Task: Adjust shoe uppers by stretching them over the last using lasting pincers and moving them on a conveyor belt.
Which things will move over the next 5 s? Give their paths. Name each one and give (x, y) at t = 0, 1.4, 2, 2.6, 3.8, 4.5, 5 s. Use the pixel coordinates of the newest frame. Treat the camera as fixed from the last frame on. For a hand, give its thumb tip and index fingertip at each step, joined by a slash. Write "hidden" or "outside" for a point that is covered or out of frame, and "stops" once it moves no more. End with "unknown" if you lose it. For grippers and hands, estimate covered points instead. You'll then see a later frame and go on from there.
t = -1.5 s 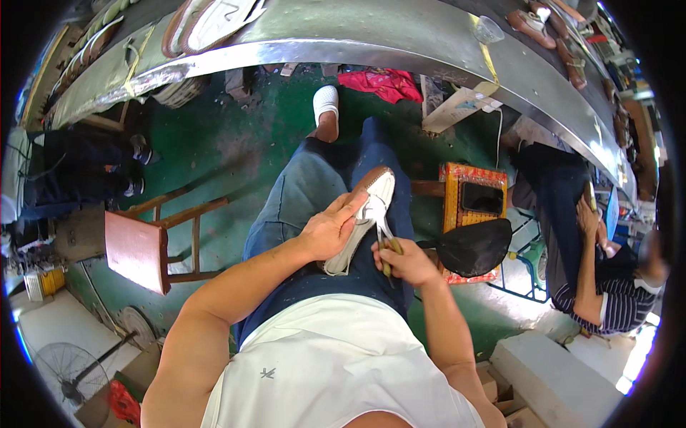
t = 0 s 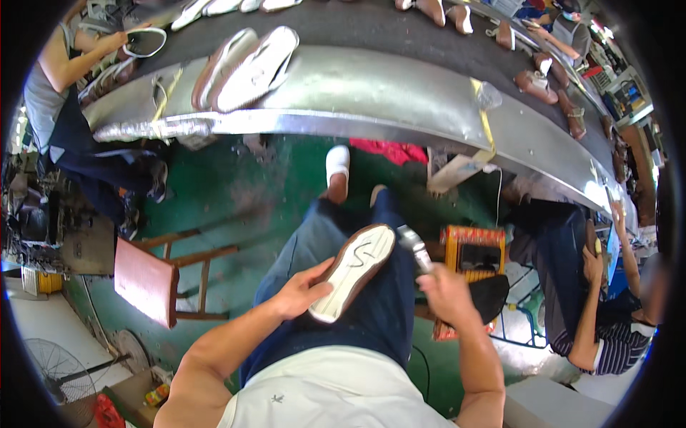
metal lasting pincers: (418, 253) (536, 162) (516, 132) (426, 269) (355, 263) (355, 268) (371, 249)
brown shoe on last: (353, 272) (391, 53) stops
brown shoe on last: hidden outside (295, 2) (344, 282) (323, 282) (324, 274) (330, 271)
left hand: (331, 287)/(332, 258) outside (269, 22)/(282, 21) (348, 294)/(337, 259) (321, 250)/(327, 226) (323, 239)/(324, 220) (314, 271)/(311, 247)
right hand: (422, 278)/(428, 270) (533, 171)/(544, 166) (516, 142)/(527, 139) (425, 280)/(418, 286) (358, 291)/(358, 292) (358, 298)/(363, 292) (349, 277)/(364, 269)

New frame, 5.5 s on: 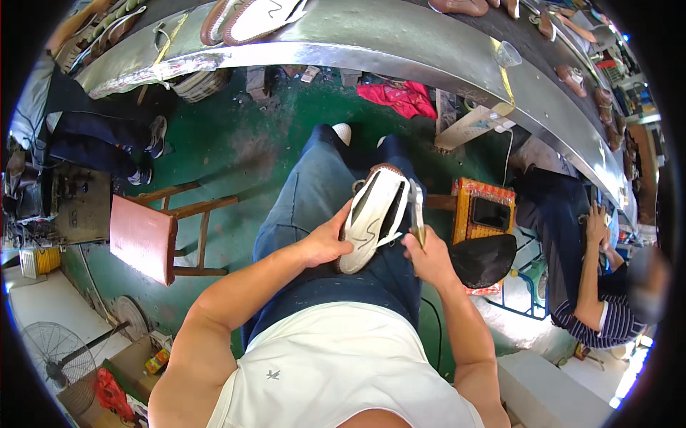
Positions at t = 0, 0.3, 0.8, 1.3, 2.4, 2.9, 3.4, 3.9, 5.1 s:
metal lasting pincers: (417, 214) (390, 238) (372, 237) (389, 218) (410, 229) (419, 243) (390, 233) (402, 228) (406, 226)
left hand: (353, 248)/(360, 200) (358, 252)/(357, 207) (336, 197)/(349, 200) (360, 210)/(359, 187) (355, 249)/(352, 198) (393, 166)/(380, 173) (360, 225)/(352, 204) (374, 230)/(364, 192) (370, 223)/(373, 187)
right hand: (407, 241)/(412, 235) (406, 261)/(408, 236) (379, 259)/(384, 241) (399, 240)/(402, 228) (412, 246)/(406, 250) (420, 270)/(419, 258) (408, 260)/(410, 247) (418, 242)/(420, 223) (403, 240)/(399, 242)

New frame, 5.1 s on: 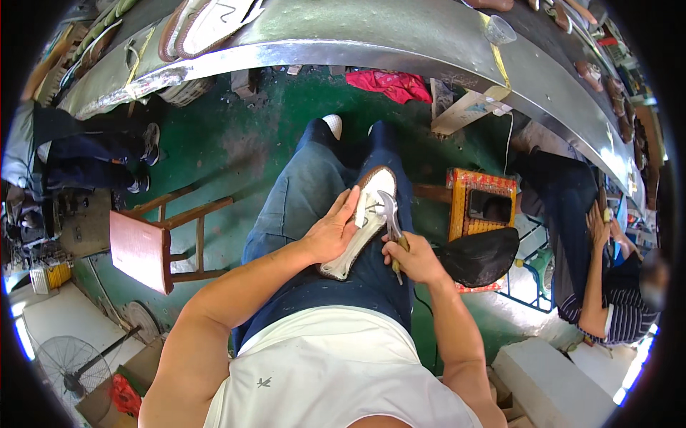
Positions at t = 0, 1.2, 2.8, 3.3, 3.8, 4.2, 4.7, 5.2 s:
metal lasting pincers: (392, 227) (389, 206) (418, 189) (401, 215) (370, 243) (375, 223) (371, 200) (368, 222)
brown shoe on last: (361, 221) (365, 228) outside outside stops
brown shoe on last: (218, 24) (218, 24) hidden (247, 49) (335, 227) (335, 230) (338, 217) (341, 224)
left hand: (353, 226)/(354, 188) (361, 235)/(367, 200) outside (288, 3)/outside (341, 203)/(341, 167) (336, 197)/(341, 167) (314, 188)/(343, 151) (344, 188)/(346, 166)
right hand: (388, 242)/(386, 244) (394, 220)/(397, 235) (423, 196)/(407, 208) (402, 226)/(393, 233) (371, 275)/(368, 260) (375, 250)/(372, 255) (369, 220)/(372, 209) (372, 259)/(375, 246)

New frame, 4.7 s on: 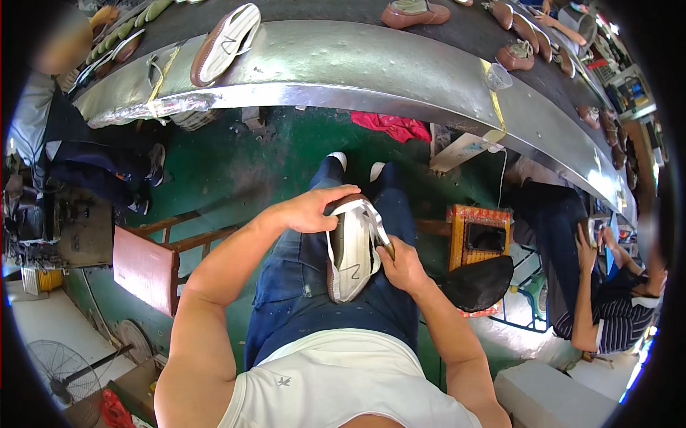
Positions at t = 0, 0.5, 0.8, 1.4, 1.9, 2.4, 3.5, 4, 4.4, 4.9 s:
metal lasting pincers: (382, 233) (381, 253) (424, 268) (422, 259) (392, 280) (374, 284) (389, 260) (413, 262) (396, 252) (383, 281)
brown shoe on last: (352, 248) (355, 254) (364, 254) (365, 264) (368, 260) (366, 260) (374, 257) stops
left hand: (333, 221)/(360, 188) (362, 223)/(363, 202) (365, 286)/(360, 220) (379, 240)/(377, 220) (349, 282)/(365, 243) (337, 253)/(348, 247) (360, 268)/(365, 242) (365, 272)/(379, 249) (360, 277)/(362, 249) (356, 296)/(349, 247)
right hand: (380, 252)/(382, 241) (384, 286)/(387, 275) (409, 294)/(408, 275) (412, 288)/(410, 272) (401, 302)/(402, 284) (393, 303)/(394, 294) (409, 280)/(411, 260) (416, 283)/(417, 270) (399, 268)/(407, 263) (388, 291)/(395, 287)

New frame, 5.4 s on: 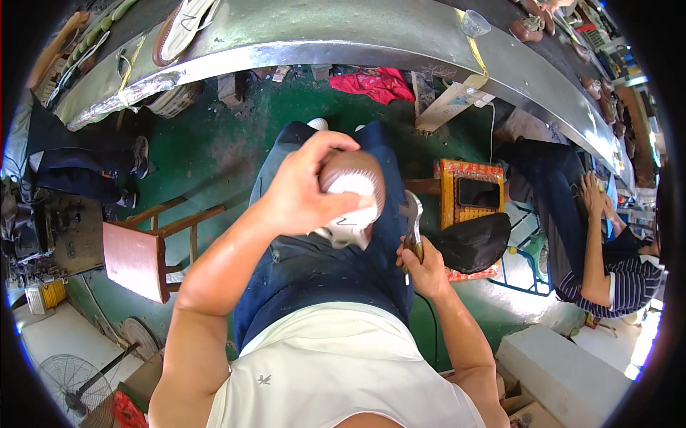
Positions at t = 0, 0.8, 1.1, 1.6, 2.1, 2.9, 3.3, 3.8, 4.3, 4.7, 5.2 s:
metal lasting pincers: (413, 228) (369, 231) (375, 233) (372, 220) (398, 220) (380, 234) (360, 260) (387, 253) (379, 197) (394, 212) (400, 189)
brown shoe on last: (350, 197) (352, 222) (353, 217) (356, 212) (359, 215) (351, 220) (350, 221) (362, 221) (365, 222) (342, 200) outside
left hand: (358, 196)/(350, 145) (335, 222)/(339, 203) (351, 222)/(343, 192) (347, 221)/(341, 187) (348, 222)/(363, 197) (353, 223)/(348, 196) (354, 223)/(350, 198) (348, 255)/(336, 214) (350, 260)/(341, 212) (349, 178)/(352, 181) outside
right hand: (406, 250)/(402, 243) (381, 255)/(388, 246) (377, 259)/(377, 248) (367, 239)/(368, 242) (395, 231)/(390, 244) (387, 252)/(395, 258) (375, 275)/(386, 266) (391, 275)/(398, 275) (389, 207)/(395, 212) (399, 216)/(388, 228) (408, 192)/(394, 209)

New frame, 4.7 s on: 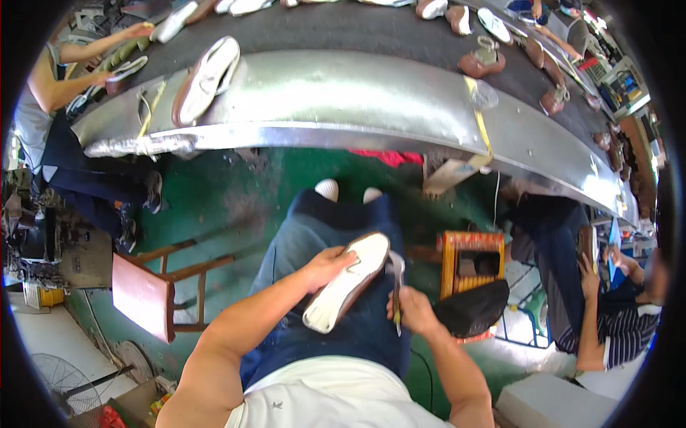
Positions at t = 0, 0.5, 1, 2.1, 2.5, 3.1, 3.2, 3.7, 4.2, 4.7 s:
metal lasting pincers: (397, 285) (404, 261) (409, 251) (368, 299) (360, 291) (344, 282) (345, 283) (369, 278) (387, 285) (401, 283)
brown shoe on last: (346, 281) (358, 32) (379, 30) (372, 46) stops
brown shoe on last: (207, 81) (207, 81) (207, 81) (337, 277) (338, 280) (333, 279) (333, 280) (342, 311) (351, 278) (359, 286)
left hand: (355, 254)/(358, 255) (384, 20)/(370, 9) (357, 29)/(352, 23) (325, 273)/(326, 232) (325, 271)/(327, 242) (319, 258)/(319, 238) (319, 259)/(318, 239) (334, 349)/(324, 306) (331, 284)/(337, 269) (335, 303)/(355, 284)
right hand: (400, 289)/(390, 299) (410, 266)/(397, 280) (419, 252)/(402, 269) (366, 324)/(362, 316) (359, 311)/(357, 316) (358, 307)/(364, 294) (361, 309)/(367, 295) (351, 310)/(353, 290) (359, 304)/(378, 279) (383, 305)/(389, 298)

